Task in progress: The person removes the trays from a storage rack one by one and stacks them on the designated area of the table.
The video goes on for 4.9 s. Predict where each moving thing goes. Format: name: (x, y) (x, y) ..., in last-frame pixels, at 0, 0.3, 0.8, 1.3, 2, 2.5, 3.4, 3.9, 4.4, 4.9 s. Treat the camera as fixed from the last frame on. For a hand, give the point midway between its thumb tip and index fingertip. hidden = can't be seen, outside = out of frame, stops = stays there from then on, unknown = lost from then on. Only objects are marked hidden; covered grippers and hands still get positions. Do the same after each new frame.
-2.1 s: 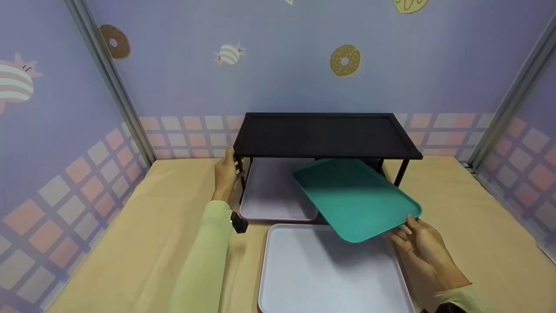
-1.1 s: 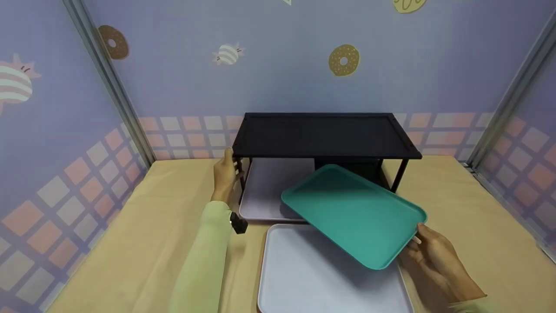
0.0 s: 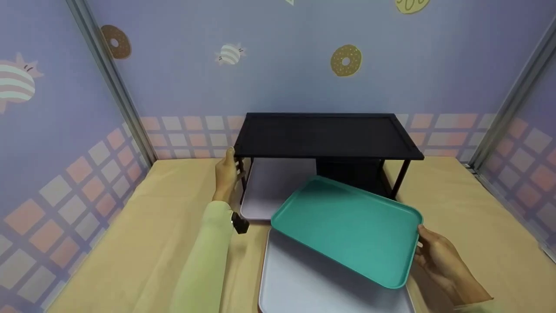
teal plastic tray: (348, 226) (348, 233) (346, 242) (344, 250) (341, 259) (339, 265) (336, 267) stops
right hand: (410, 220) (409, 222) (405, 226) (400, 230) (394, 236) (390, 236) (390, 237) (388, 242) (383, 227) (345, 203)

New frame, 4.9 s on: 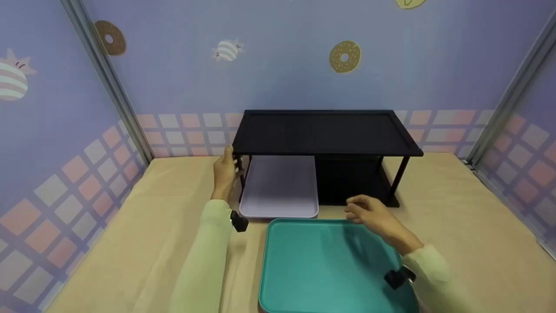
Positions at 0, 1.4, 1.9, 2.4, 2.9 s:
right hand: (344, 200) (316, 195) (306, 197) (301, 187) (309, 184)

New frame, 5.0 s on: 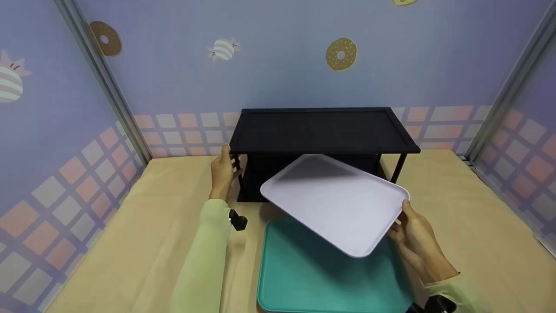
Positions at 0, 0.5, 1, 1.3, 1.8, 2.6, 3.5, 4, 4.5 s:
lilac plastic tray: (335, 200) (345, 210) (351, 220) (351, 226) (351, 236) (350, 249) (345, 257) (339, 258) (336, 260)
right hand: (391, 194) (408, 199) (415, 205) (415, 207) (411, 212) (404, 220) (395, 223) (390, 223) (389, 230)

